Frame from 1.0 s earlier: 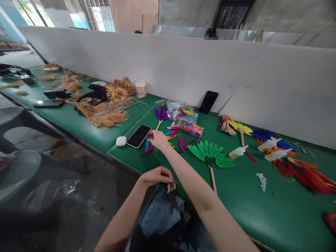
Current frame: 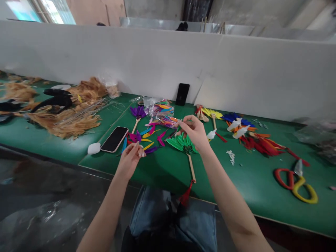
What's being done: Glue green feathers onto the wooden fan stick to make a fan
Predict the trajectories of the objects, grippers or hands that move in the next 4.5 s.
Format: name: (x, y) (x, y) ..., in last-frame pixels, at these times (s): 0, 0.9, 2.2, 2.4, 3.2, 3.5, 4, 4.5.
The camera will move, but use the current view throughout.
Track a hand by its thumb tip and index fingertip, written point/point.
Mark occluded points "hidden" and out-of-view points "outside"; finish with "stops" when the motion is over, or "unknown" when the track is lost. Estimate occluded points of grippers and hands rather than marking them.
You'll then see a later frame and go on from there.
single green feather: (183, 127) (216, 166) (211, 170) (209, 169) (208, 157) (215, 155) (229, 149) (224, 153)
left hand: (140, 146)/(141, 148) (197, 144)/(200, 149) (171, 161)/(167, 174) (162, 171)/(157, 173) (170, 157)/(166, 166) (186, 139)/(203, 140) (190, 147)/(213, 148) (183, 150)/(206, 150)
right hand: (179, 121)/(183, 123) (223, 157)/(218, 155) (213, 163)/(209, 161) (212, 160)/(208, 158) (211, 150)/(207, 149) (219, 146)/(209, 146) (214, 145)/(212, 156) (213, 150)/(207, 159)

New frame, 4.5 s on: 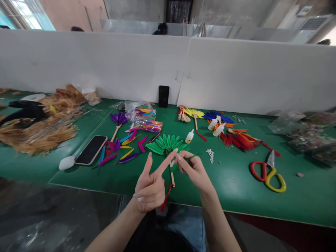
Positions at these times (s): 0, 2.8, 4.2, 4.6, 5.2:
single green feather: (188, 158) (201, 171) (205, 180) (226, 205) (228, 217)
right hand: (177, 156)/(174, 165) (188, 164)/(187, 170) (188, 174)/(188, 179) (206, 194)/(214, 209) (211, 205)/(207, 203)

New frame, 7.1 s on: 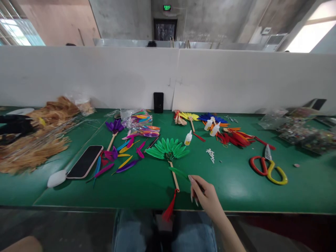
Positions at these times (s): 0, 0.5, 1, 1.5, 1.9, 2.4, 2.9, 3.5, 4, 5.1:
single green feather: (179, 173) (172, 176) (172, 165) (154, 134) (157, 137) (166, 136) (174, 134) (196, 142) (206, 145) (195, 148)
right hand: (191, 180)/(186, 179) (185, 180)/(180, 183) (184, 173)/(178, 164) (203, 132)/(193, 133) (188, 140)/(181, 142) (176, 164)/(179, 146) (188, 150)/(185, 154) (191, 146)/(192, 151) (199, 143)/(200, 146) (189, 149)/(187, 152)

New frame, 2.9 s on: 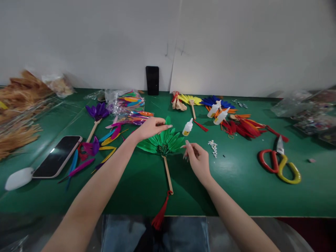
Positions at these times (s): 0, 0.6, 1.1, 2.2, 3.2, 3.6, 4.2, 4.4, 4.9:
single green feather: (169, 124) (197, 136) (209, 139) (194, 143) (149, 125) (153, 132) (153, 132) stops
left hand: (172, 127)/(159, 130) (167, 135)/(170, 135) (168, 176)/(170, 153) (158, 162)/(157, 143) (156, 128)/(151, 133) (160, 134)/(152, 138) (160, 135)/(150, 138) (147, 123)/(143, 129) (152, 126)/(150, 127)
right hand: (185, 146)/(182, 150) (190, 142)/(191, 147) (201, 138)/(202, 140) (187, 144)/(185, 148) (167, 149)/(167, 136) (162, 167)/(163, 143) (161, 167)/(159, 147) (161, 167)/(159, 147) unknown

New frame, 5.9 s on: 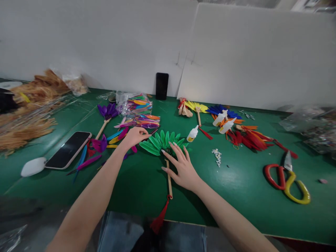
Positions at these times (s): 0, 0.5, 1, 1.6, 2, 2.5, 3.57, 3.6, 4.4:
single green feather: (158, 139) (158, 139) (158, 139) (158, 139) (158, 139) (158, 139) (158, 139) (156, 133) (148, 123)
left hand: (151, 135)/(147, 138) (150, 136)/(146, 140) (157, 131)/(155, 134) (157, 128)/(157, 129) (158, 130)/(159, 130) (159, 131)/(159, 132) (150, 122)/(151, 123) (152, 123)/(154, 124) (154, 123)/(155, 134)
right hand: (165, 169)/(163, 152) (165, 168)/(163, 152) (165, 169)/(163, 150) (164, 169)/(164, 149) (164, 169)/(164, 151) (165, 168)/(164, 150) (176, 148)/(173, 140) (173, 149)/(170, 140) (192, 129)/(190, 132)

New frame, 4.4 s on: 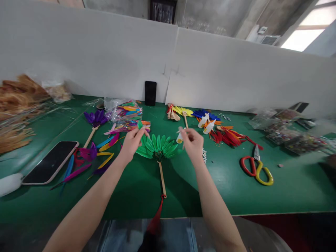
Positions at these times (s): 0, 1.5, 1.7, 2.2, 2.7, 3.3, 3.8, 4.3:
single green feather: (141, 128) (155, 139) (153, 139) (159, 143) (155, 144) (154, 145) (156, 144) hidden
small white glue bottle with yellow label: (180, 137) (171, 138) (169, 140) (166, 142) (169, 140) (165, 141) stops
left hand: (147, 128)/(148, 137) (152, 137)/(157, 131) (156, 137)/(159, 132) (170, 148)/(169, 139) (164, 147)/(160, 144) (163, 147)/(162, 146) (168, 149)/(166, 141) (172, 149)/(164, 151)
right hand: (180, 131)/(179, 134) (166, 140)/(167, 137) (166, 140)/(164, 138) (165, 148)/(162, 143) (165, 141)/(169, 143) (160, 146)/(165, 148) (164, 149)/(164, 150) (167, 150)/(167, 152)

